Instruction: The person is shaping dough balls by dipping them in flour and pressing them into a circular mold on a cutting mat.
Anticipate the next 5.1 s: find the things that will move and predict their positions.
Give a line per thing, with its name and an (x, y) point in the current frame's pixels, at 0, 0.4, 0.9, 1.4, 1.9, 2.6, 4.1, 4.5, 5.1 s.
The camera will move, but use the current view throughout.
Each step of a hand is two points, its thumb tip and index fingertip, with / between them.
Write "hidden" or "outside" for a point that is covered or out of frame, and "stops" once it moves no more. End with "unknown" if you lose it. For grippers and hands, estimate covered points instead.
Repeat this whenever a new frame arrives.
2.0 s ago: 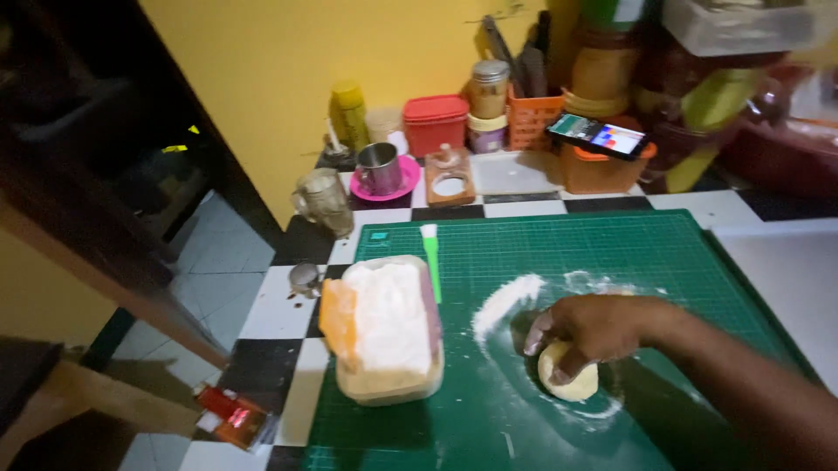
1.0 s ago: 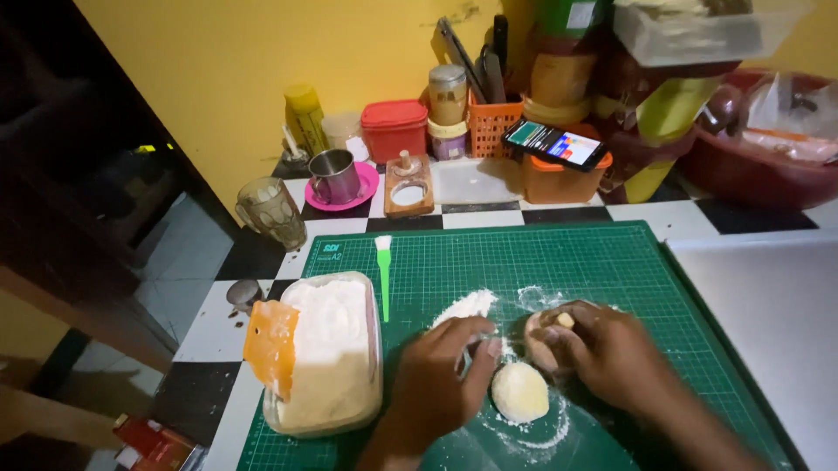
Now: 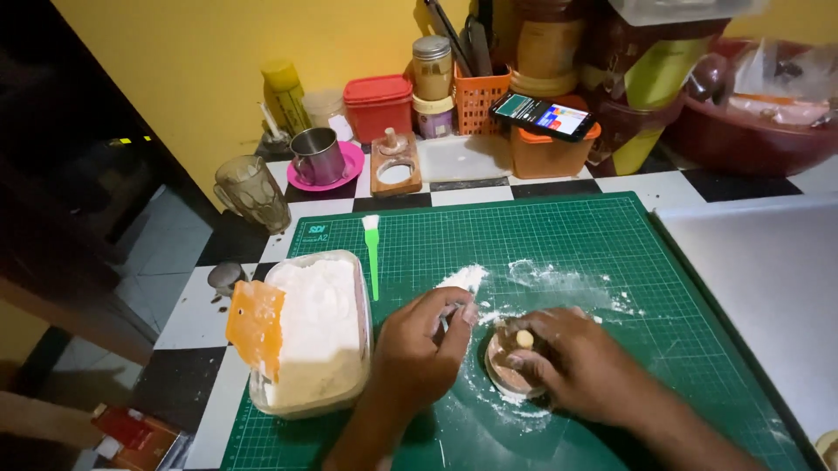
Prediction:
round wooden press with knob: (519, 358) (517, 357) (519, 357) (518, 361) (519, 357) (552, 318) (522, 362) (536, 353) (557, 318)
right hand: (517, 354)/(505, 338) (522, 364)/(511, 356) (528, 357)/(524, 361) (523, 371)/(513, 346) (538, 360)/(516, 351) (567, 311)/(543, 306) (512, 363)/(526, 360) (529, 347)/(526, 343) (552, 317)/(546, 311)

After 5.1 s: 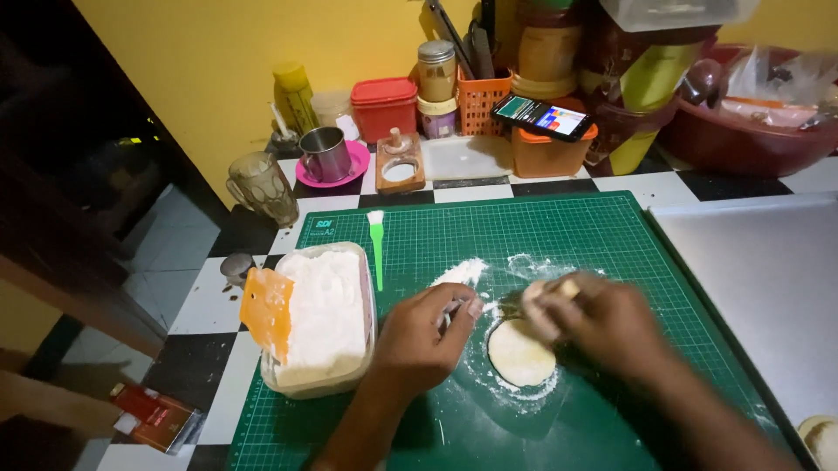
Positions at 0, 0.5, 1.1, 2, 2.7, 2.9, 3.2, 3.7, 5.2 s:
pale round piece of dough: (521, 352) (521, 352) (504, 341) (508, 353) (499, 345) (498, 347) (499, 356) (495, 344) (489, 337)
round wooden press with knob: (550, 307) (564, 293) stops
right hand: (546, 309)/(540, 303) (551, 350)/(524, 331) (530, 367)/(523, 363) (541, 376)/(521, 361) (536, 363)/(518, 360) (529, 369)/(518, 369) (526, 389)/(519, 372) (522, 371)/(509, 359) (525, 365)/(507, 354)

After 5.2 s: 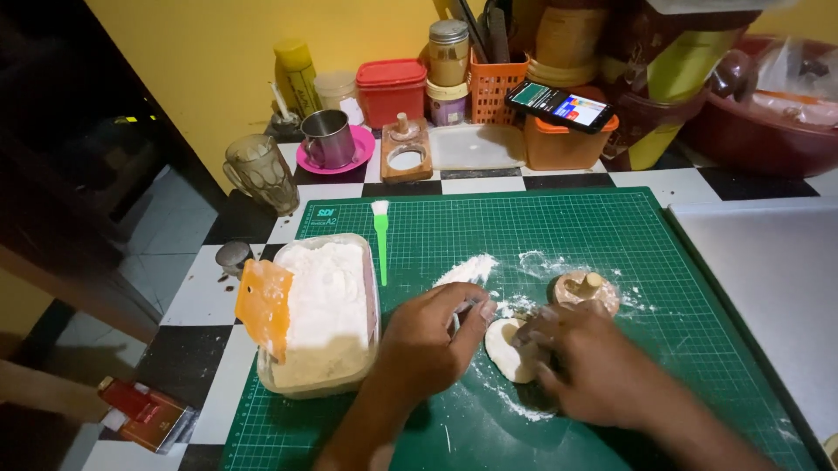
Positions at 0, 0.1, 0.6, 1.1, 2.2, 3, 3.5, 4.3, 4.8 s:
pale round piece of dough: (515, 349) (515, 351) (508, 338) (508, 368) (515, 369) (515, 369) (515, 369) (515, 369) (511, 353)
round wooden press with knob: (585, 294) (585, 294) (585, 294) (585, 294) hidden (528, 352) (523, 361) (550, 312) (571, 288)
right hand: (538, 369)/(518, 356) (540, 371)/(524, 365) (525, 386)/(514, 356) (521, 386)/(509, 358) (575, 323)/(550, 289) (541, 358)/(527, 349) (535, 389)/(526, 363) (566, 294)/(539, 316) (486, 378)/(514, 299)

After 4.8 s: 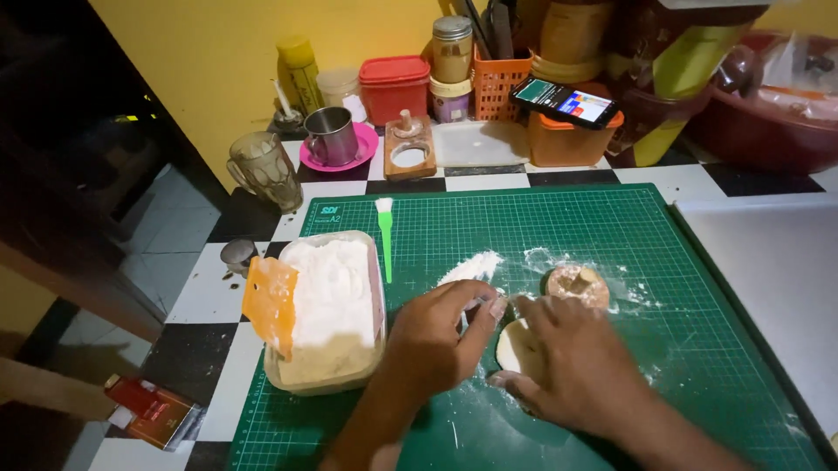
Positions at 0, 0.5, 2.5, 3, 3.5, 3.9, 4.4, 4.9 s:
pale round piece of dough: (521, 348) (515, 345) hidden hidden (520, 337) (520, 337) (521, 344) (556, 327)
round yellow mold with tab: hidden hidden hidden hidden outside (516, 235) (508, 274) (479, 267)
left hand: (495, 309)/(499, 298) (499, 308)/(500, 302) outside outside outside (484, 255)/(495, 267) (474, 298)/(480, 290) (474, 299)/(460, 294)
right hand: (492, 374)/(519, 295) (507, 383)/(507, 299) unknown

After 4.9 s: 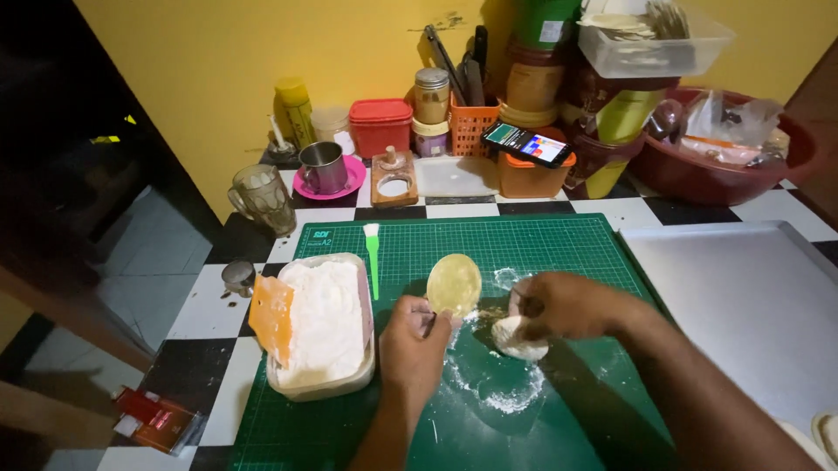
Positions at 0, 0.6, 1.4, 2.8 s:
pale round piece of dough: (520, 338) (515, 327) (501, 335) (502, 348)
round yellow mold with tab: (454, 287) (513, 330) (503, 338) (506, 348)
left hand: (450, 315)/(438, 310) (504, 356)/(481, 317) (504, 333)/(491, 321) (506, 342)/(498, 329)
right hand: (516, 337)/(520, 330) (513, 308)/(507, 302) (519, 339)/(506, 313) (505, 322)/(510, 335)

